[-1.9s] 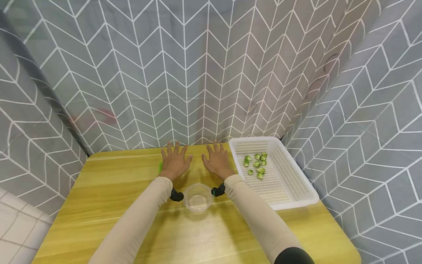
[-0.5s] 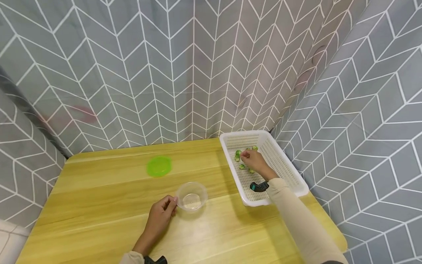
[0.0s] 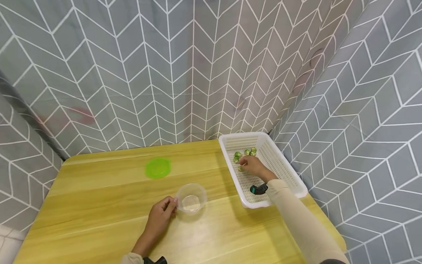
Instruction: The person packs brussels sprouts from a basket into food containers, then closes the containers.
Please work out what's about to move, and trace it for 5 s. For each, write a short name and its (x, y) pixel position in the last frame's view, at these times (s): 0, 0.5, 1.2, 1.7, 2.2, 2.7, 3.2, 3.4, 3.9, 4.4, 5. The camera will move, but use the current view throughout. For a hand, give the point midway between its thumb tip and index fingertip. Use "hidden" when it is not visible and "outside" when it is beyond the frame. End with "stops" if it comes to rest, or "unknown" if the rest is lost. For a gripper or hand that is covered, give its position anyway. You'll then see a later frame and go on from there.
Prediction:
small brussels sprout: (241, 169) (239, 170) (239, 161) (221, 167) (199, 185) (186, 194) (182, 198) (182, 199) (181, 203) stops
right hand: (239, 167) (237, 170) (238, 161) (220, 168) (197, 186) (184, 195) (179, 200) (179, 202) (177, 203) (177, 202) (201, 182)

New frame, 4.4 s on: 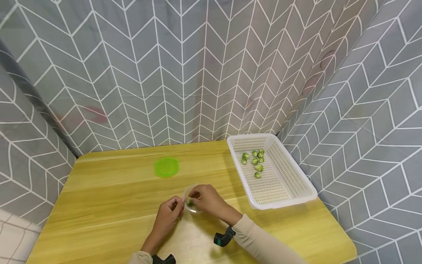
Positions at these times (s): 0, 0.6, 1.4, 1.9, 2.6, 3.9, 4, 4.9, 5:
right hand: (187, 201) (211, 181) (256, 165) (258, 168) (257, 170) (255, 177) (255, 177) (256, 171) (256, 170)

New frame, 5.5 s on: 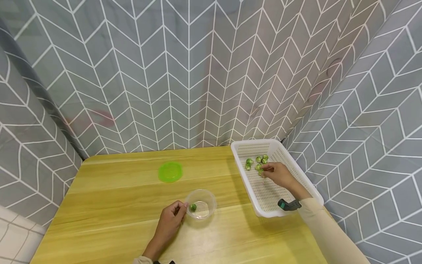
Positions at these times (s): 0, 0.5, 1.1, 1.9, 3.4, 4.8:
green brussels sprout: (260, 172) (249, 167) (220, 183) (199, 205) (194, 213) (198, 216)
right hand: (260, 172) (247, 169) (218, 185) (196, 208) (189, 216) (200, 203)

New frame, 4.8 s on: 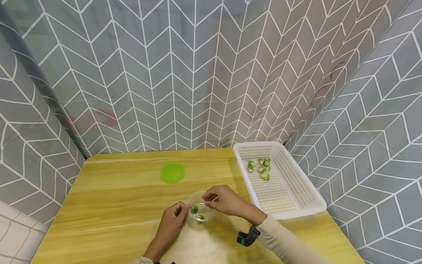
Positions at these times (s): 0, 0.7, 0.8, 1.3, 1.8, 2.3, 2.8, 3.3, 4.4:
right hand: (202, 204) (224, 187) (227, 185) (241, 177) (253, 174) (261, 174) (266, 174) (268, 174) (266, 177)

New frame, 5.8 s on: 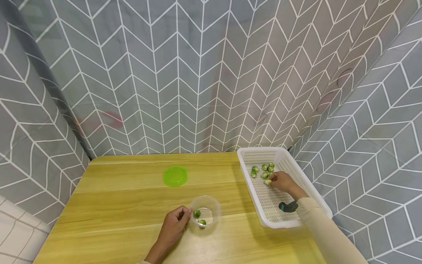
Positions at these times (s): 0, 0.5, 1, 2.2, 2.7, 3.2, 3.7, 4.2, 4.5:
large pale brussels sprout: (268, 182) (268, 182) (268, 181) (266, 175) (259, 171) (251, 172) (239, 178) (226, 189) (217, 195)
right hand: (270, 184) (270, 184) (270, 184) (267, 175) (259, 172) (251, 174) (239, 181) (225, 191) (216, 198)

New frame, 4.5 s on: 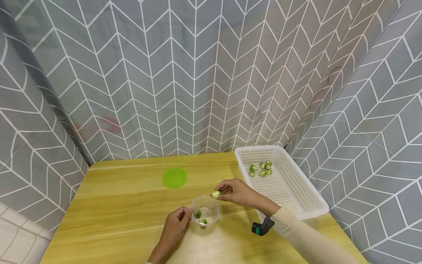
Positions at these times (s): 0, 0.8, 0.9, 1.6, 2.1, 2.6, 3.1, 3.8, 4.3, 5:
large pale brussels sprout: (216, 194) (202, 209) (202, 211) (200, 217) stops
right hand: (215, 197) (202, 212) (201, 214) (198, 220) (198, 220) (199, 216) (204, 208) (223, 190) (236, 180) (250, 172)

